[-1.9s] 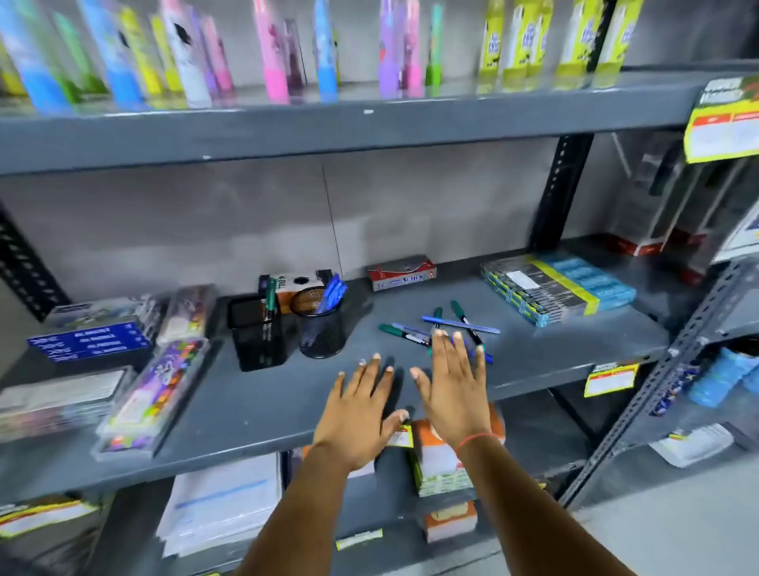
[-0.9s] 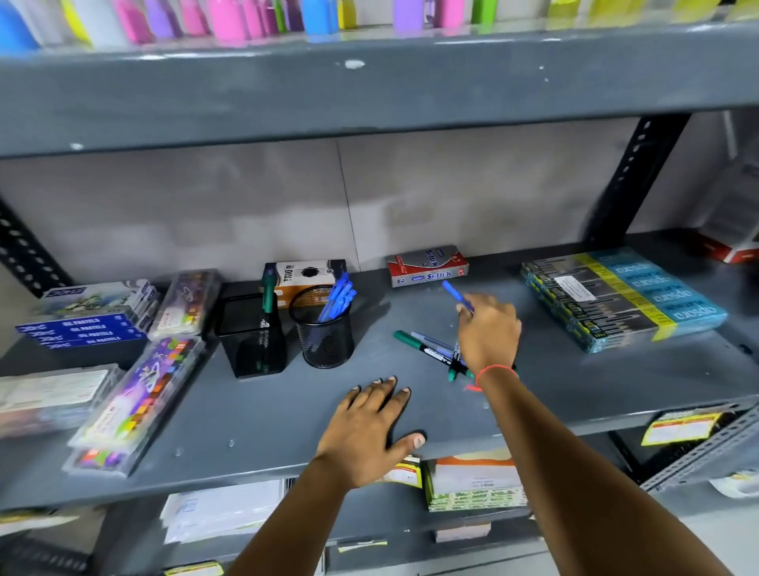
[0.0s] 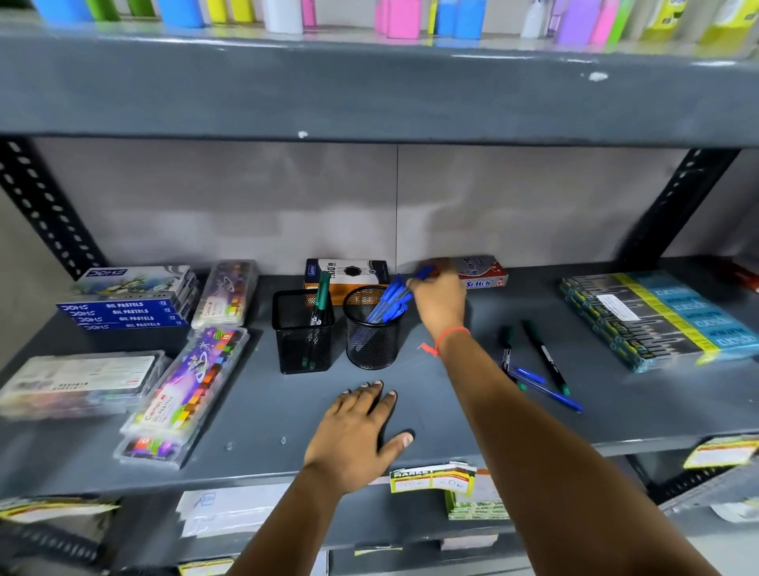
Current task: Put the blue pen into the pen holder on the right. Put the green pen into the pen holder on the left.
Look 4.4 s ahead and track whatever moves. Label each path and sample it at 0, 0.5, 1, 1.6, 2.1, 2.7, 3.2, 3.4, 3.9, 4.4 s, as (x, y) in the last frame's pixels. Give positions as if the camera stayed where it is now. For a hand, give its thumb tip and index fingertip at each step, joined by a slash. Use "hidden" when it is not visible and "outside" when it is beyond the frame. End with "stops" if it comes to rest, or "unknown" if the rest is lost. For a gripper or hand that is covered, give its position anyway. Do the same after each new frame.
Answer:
blue ballpoint pen: (519, 373) (519, 373) (522, 372) (555, 316) (405, 297) hidden hidden hidden hidden hidden
blue ballpoint pen: (544, 391) (544, 391) (544, 391) (544, 391) (544, 391) (544, 391) (544, 391) (568, 384) (506, 288) hidden
left hand: (409, 433)/(393, 383) (418, 439)/(397, 384) (460, 435)/(434, 380) (436, 438)/(407, 380) (401, 432)/(379, 378) (412, 431)/(386, 381) (470, 434)/(447, 383) (468, 430)/(447, 381) (430, 426)/(411, 380) (428, 431)/(408, 381)
right hand: (412, 282)/(417, 274) (514, 362)/(511, 358) (533, 377)/(533, 365) (546, 282)/(554, 291) (408, 270)/(409, 280) (483, 338)/(474, 349) (559, 386)/(552, 376) (558, 373)/(554, 366) (484, 275)/(491, 265) (434, 291)/(422, 279)

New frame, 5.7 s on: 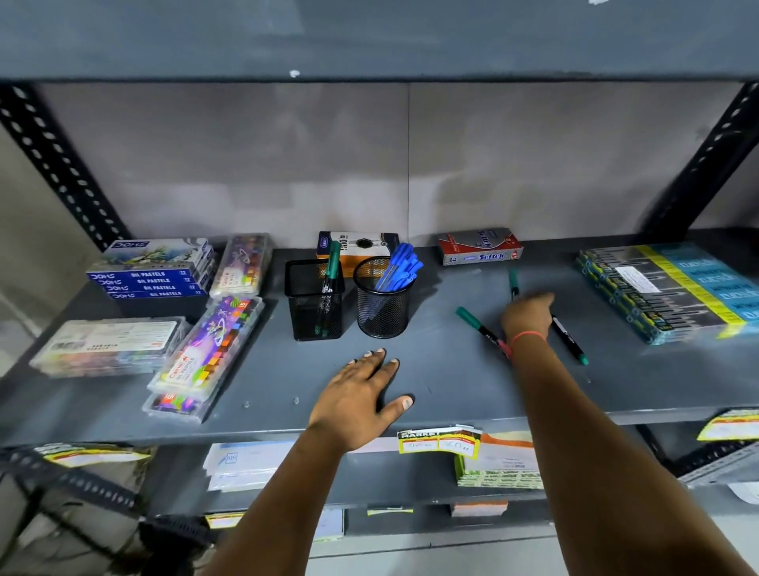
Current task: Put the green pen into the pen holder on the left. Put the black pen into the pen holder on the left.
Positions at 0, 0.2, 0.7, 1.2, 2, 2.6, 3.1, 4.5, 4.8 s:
green-capped black marker pen: (515, 299) (486, 239) (335, 242) (321, 273) hidden hidden hidden hidden hidden
green-capped black marker pen: (487, 334) (487, 334) (487, 334) (487, 334) (484, 321) (359, 238) (326, 281) hidden hidden
dark-capped black marker pen: (563, 334) (563, 334) (563, 334) (563, 334) (563, 334) (563, 334) (563, 334) (485, 247) (371, 218)
left hand: (408, 393)/(396, 350) (382, 397)/(363, 353) (334, 385)/(321, 347) (333, 386)/(321, 348) (374, 388)/(357, 345) (340, 381)/(328, 346) (337, 382)/(327, 345) (429, 380)/(416, 345) (386, 381)/(373, 346)
right hand: (523, 308)/(525, 302) (472, 263)/(473, 250) (334, 255)/(337, 256) (343, 256)/(348, 255) (484, 322)/(489, 317) (362, 236)/(401, 179) (343, 275)/(340, 243) (480, 251)/(508, 197) (372, 228)/(406, 146)

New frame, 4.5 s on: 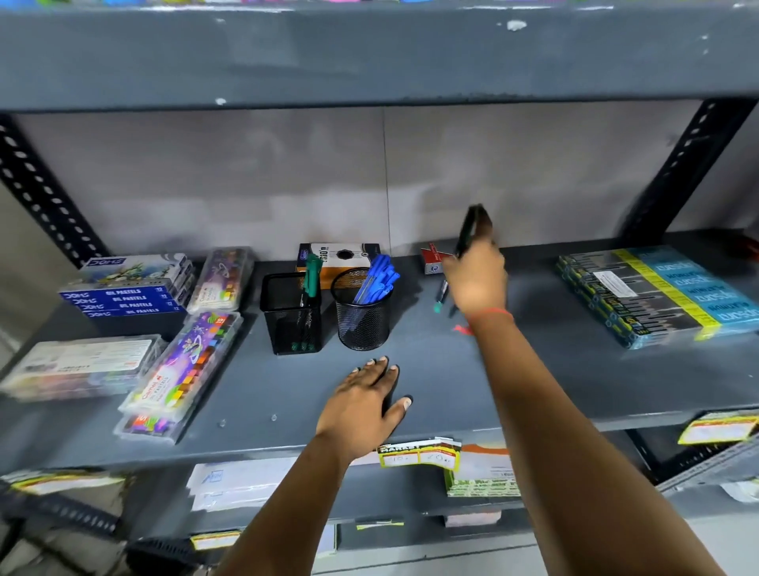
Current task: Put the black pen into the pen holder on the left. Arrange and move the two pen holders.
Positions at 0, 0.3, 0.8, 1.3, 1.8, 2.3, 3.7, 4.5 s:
dark-capped black marker pen: (458, 258) (339, 233) (303, 276) hidden hidden hidden hidden hidden
square black mesh pen holder: (293, 314) (293, 314) (293, 314) (293, 314) (293, 314) (293, 314) (296, 308) (297, 358)
round black mesh pen holder: (362, 310) (362, 310) (362, 310) (362, 310) (362, 310) (360, 309) (366, 305) (384, 352)
left hand: (408, 392)/(395, 356) (364, 395)/(352, 359) (358, 400)/(351, 369) (356, 401)/(350, 366) (356, 401)/(349, 361) (361, 399)/(350, 370) (332, 330)/(253, 314) (333, 385)/(263, 368)
right hand: (454, 261)/(480, 207) (343, 242)/(374, 160) (316, 283)/(321, 222) (315, 284)/(321, 247) (357, 270)/(383, 258) (357, 248)/(371, 244) (340, 332)/(404, 297) (354, 379)/(393, 343)

